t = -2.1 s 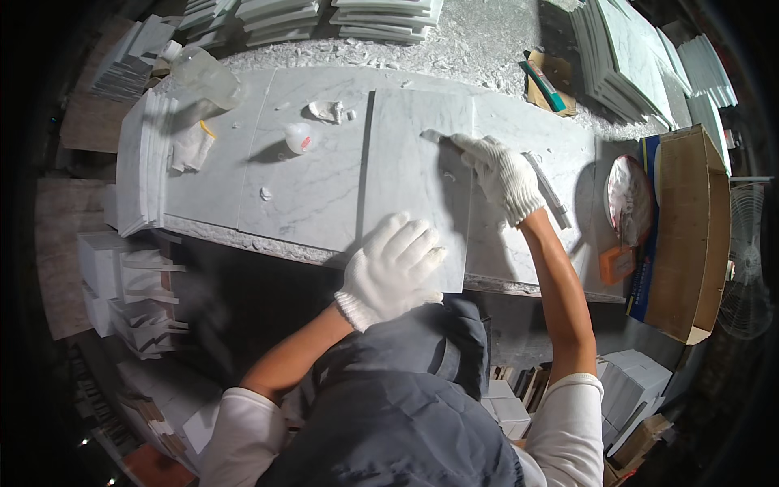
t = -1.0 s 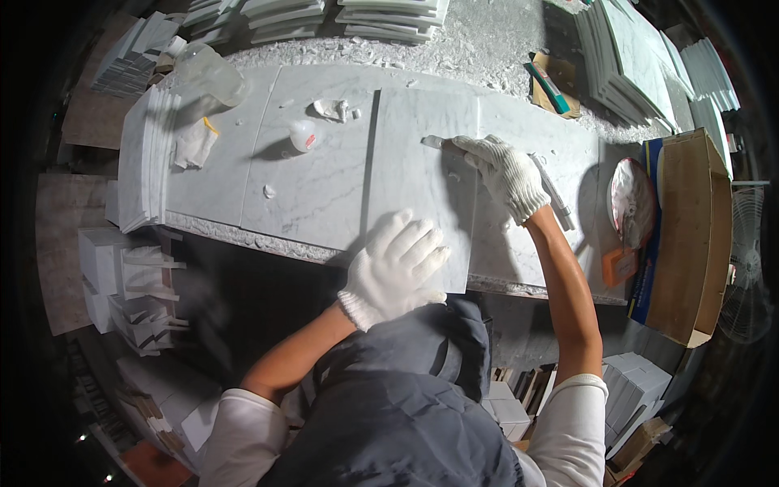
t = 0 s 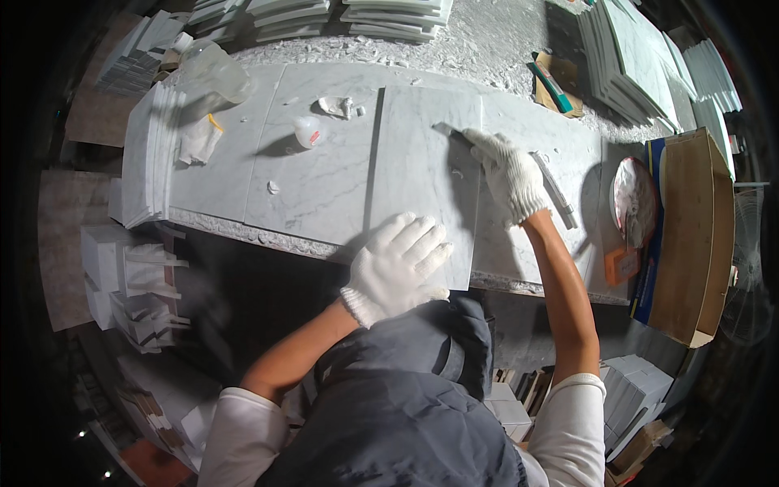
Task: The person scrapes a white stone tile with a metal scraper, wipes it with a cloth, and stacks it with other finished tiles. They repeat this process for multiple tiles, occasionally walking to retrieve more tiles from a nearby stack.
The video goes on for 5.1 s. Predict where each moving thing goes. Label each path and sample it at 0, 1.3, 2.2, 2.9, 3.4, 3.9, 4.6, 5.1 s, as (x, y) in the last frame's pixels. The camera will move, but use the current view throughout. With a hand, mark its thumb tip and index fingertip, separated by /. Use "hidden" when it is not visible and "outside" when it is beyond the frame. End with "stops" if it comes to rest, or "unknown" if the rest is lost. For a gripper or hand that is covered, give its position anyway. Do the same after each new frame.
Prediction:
metal scraper blade: (450, 133) (446, 145) (459, 127) (448, 147) (578, 242) (578, 238) (542, 223) (538, 224)
small white cloth scrap: (336, 107) (336, 107) (336, 107) (336, 107) (336, 107) (336, 107) (343, 105) (352, 88)
right hand: (480, 148)/(468, 134) (477, 160)/(466, 145) (484, 154)/(472, 135) (481, 166)/(463, 146) (570, 269)/(581, 249) (565, 269)/(578, 249) (533, 258)/(549, 236) (536, 251)/(546, 234)

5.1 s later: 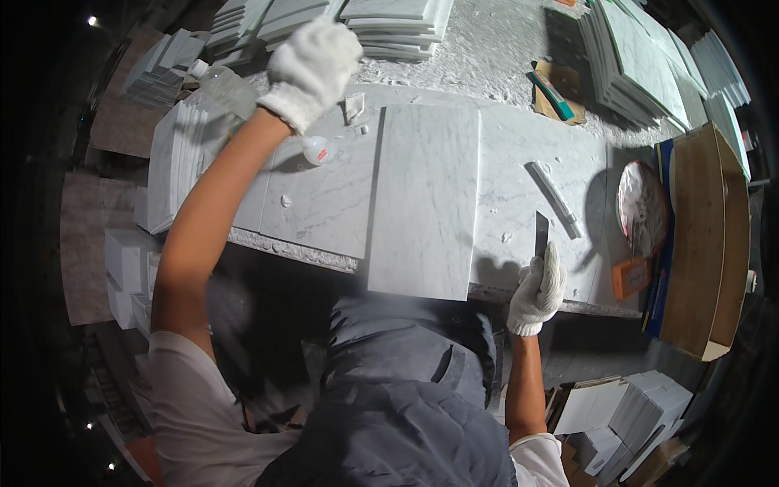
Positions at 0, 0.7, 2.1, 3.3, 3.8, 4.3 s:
metal scraper blade: (542, 234) (538, 231) (535, 231) (657, 255) (649, 234) (653, 242)
small white cloth scrap: (354, 107) (363, 101) (470, 171) hidden hidden hidden
left hand: (353, 56)/(351, 61) (354, 84)/(350, 90) (437, 151)/(437, 150) (372, 88)/(369, 91) (381, 98)/(361, 99) (437, 319)/(473, 286)
right hand: (540, 261)/(549, 243) (536, 259)/(545, 242) (537, 260)/(546, 239) (660, 274)/(666, 259) (660, 234)/(662, 227) (557, 260)/(564, 223)

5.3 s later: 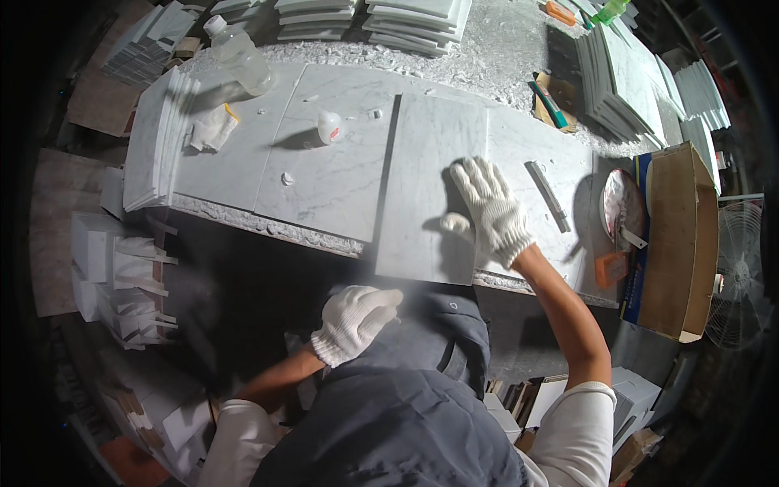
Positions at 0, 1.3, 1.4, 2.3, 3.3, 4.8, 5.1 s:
white marble tile: (432, 186) (432, 186) (432, 186) (432, 188) (430, 216) stops
metal scraper blade: (633, 239) (633, 239) (633, 239) (633, 239) (638, 233) (448, 165) (447, 166)
left hand: (393, 312)/(393, 296) (393, 306)/(391, 296) (387, 301)/(386, 291) (377, 257)/(380, 255) (369, 282)/(376, 288) (382, 295)/(383, 301) (382, 294)/(384, 302)
right hand: (436, 224)/(459, 165) (456, 264)/(455, 236) (459, 269)/(458, 240) (440, 210)/(450, 172) (652, 241)/(653, 237) (474, 182)/(470, 165) (476, 184)/(469, 167)

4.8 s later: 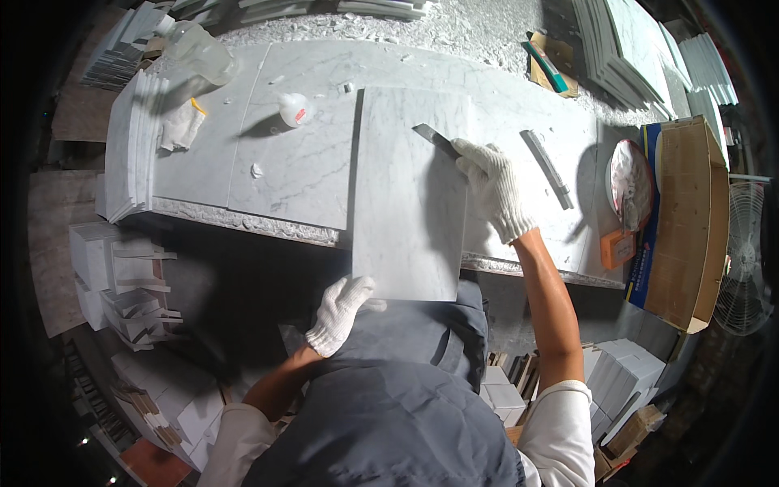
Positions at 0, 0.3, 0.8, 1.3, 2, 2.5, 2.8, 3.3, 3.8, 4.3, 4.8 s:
white marble tile: (411, 191) (411, 191) (412, 191) (409, 192) (410, 191) (415, 187) (412, 191) (434, 173) (619, 36) (635, 29) (637, 36)
metal scraper blade: (433, 138) (432, 139) (431, 136) (438, 161) (633, 217) (639, 224) stops
left hand: (369, 283)/(372, 288) (368, 283)/(372, 290) (366, 280)/(368, 279) (370, 260)/(364, 258) (371, 252)/(371, 243) (374, 247)/(382, 239) (376, 248)/(378, 240) (378, 230)/(378, 229) (586, 28)/(580, 33) (632, 25)/(625, 27) (635, 44)/(598, 39)
right hand: (463, 155)/(458, 136) (466, 157)/(456, 139) (467, 153)/(455, 135) (476, 181)/(463, 161) (646, 225)/(650, 217) (407, 230)/(414, 171) (409, 221)/(425, 160) (549, 254)/(552, 236) (544, 215)/(555, 201) (537, 220)/(549, 206) (534, 221)/(548, 206)

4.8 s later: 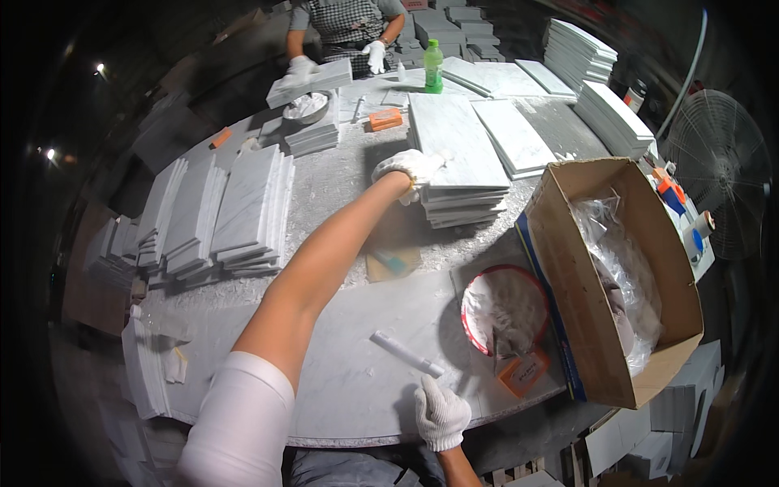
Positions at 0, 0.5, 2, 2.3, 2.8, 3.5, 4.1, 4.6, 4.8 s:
small squeeze bottle with red label: (229, 367) (229, 367) (206, 371) (188, 387) stops
white rag with yellow trim: (175, 363) (175, 363) (175, 363) (175, 363) (178, 362) (427, 375) (441, 340) (406, 299) (303, 327)
long gray bar: (408, 353) (408, 355) (446, 335) stops
left hand: (450, 157)/(424, 179) (375, 321)/(376, 295) (223, 366)/(221, 370) (202, 382)/(195, 385) (170, 371)/(169, 365) (317, 462)/(293, 436) (297, 460)/(289, 444) (282, 460)/(276, 451) (295, 458)/(290, 449)
right hand: (419, 393)/(424, 378) (423, 389)/(425, 374) (299, 404)/(286, 382) (288, 412)/(270, 395) (305, 400)/(295, 386) (403, 406)/(411, 387) (419, 356)/(440, 338) (390, 318)/(394, 299) (313, 344)/(318, 335)

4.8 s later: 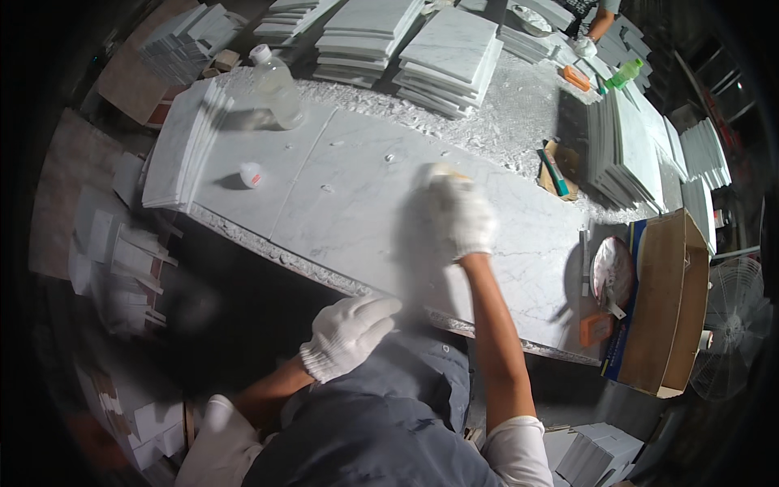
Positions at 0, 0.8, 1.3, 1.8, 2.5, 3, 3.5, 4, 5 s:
small squeeze bottle with red label: (251, 175) (252, 177) (237, 180) (232, 177) (207, 259) (236, 264) (234, 279) (208, 289) (212, 243)
white rag with yellow trim: (446, 183) (390, 116) (284, 155) (296, 190) (266, 258) (395, 263) (502, 191) (443, 151) (434, 168)
left hand: (384, 321)/(388, 308) (261, 191)/(232, 180) (250, 184)/(239, 185) (236, 182)/(224, 181) (206, 274)/(185, 254) (235, 278)/(217, 255) (238, 289)/(213, 269) (206, 301)/(183, 280) (210, 261)/(187, 239)
right hand: (450, 204)/(456, 199) (374, 131)/(387, 129) (284, 163)/(291, 152) (311, 203)/(320, 192) (293, 263)/(298, 247) (386, 294)/(399, 281) (483, 199)/(486, 190) (431, 164)/(434, 155) (422, 202)/(429, 188)

